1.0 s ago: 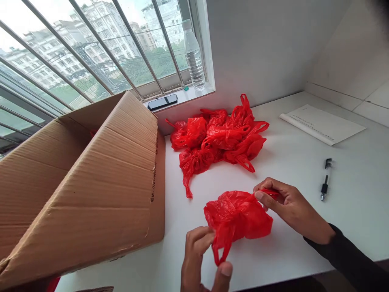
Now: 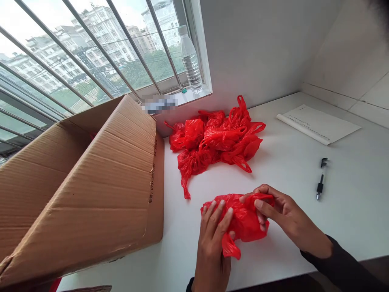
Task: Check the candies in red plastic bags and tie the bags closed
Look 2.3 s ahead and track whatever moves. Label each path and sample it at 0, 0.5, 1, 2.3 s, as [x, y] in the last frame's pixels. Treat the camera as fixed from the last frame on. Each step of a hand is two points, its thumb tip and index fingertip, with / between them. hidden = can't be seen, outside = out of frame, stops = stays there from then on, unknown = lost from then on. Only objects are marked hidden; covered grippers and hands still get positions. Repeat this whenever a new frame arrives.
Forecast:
red plastic bag of candies: [241, 217] [248, 230] [244, 236] [246, 230]
left hand: [226, 233]/[231, 210] [229, 238]/[236, 220] [229, 234]/[237, 221] [230, 232]/[235, 215]
right hand: [254, 200]/[254, 204] [257, 197]/[254, 198] [243, 222]/[232, 201] [247, 214]/[239, 211]

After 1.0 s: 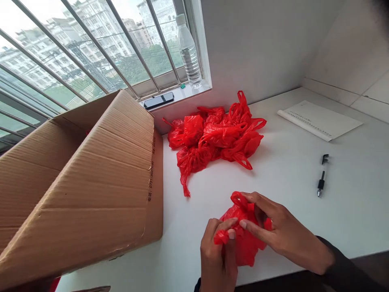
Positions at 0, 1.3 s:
right hand: [244, 220]/[233, 199] [248, 212]/[240, 209]

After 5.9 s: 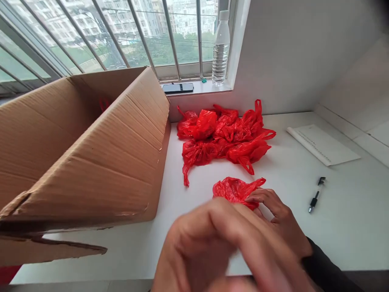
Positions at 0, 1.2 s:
left hand: [226, 223]/[231, 224] [215, 218]/[222, 217]
right hand: [256, 207]/[247, 202] [268, 189]/[261, 187]

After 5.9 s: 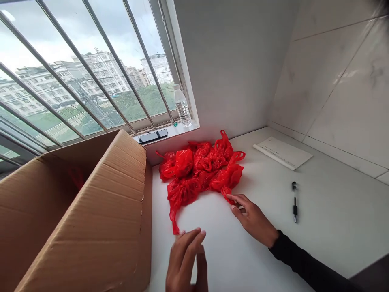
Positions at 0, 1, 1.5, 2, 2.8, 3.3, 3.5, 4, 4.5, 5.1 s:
red plastic bag of candies: [227, 178] [231, 241] [234, 246] [236, 248] [241, 255] [241, 253] [244, 259] [241, 254] [242, 253] [241, 268]
left hand: [196, 251]/[207, 236] [211, 262]/[216, 249] [212, 262]/[220, 249] [226, 267]/[232, 256] [221, 266]/[225, 263] [210, 262]/[213, 257] [236, 268]/[232, 248] [211, 252]/[208, 240] [190, 249]/[202, 260] [223, 248]/[233, 247]
right hand: [232, 205]/[225, 197] [250, 233]/[238, 221] [250, 236]/[251, 240] [249, 241]/[248, 243] [255, 239]/[249, 231] [254, 230]/[251, 225] [248, 242]/[243, 235] [250, 230]/[243, 215] [258, 222]/[249, 219] [240, 258]/[231, 229]

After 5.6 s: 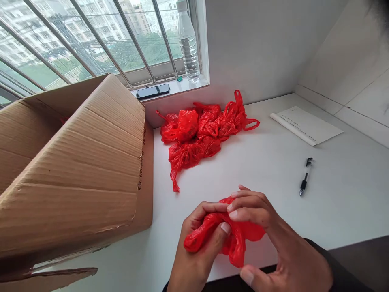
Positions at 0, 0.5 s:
right hand: [240, 266]/[233, 222] [234, 230]/[220, 216]

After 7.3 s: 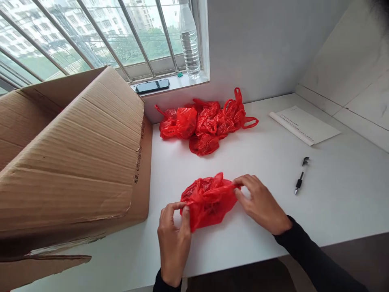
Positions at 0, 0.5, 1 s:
left hand: [187, 207]/[188, 207] [197, 202]/[201, 195] [188, 201]/[190, 194]

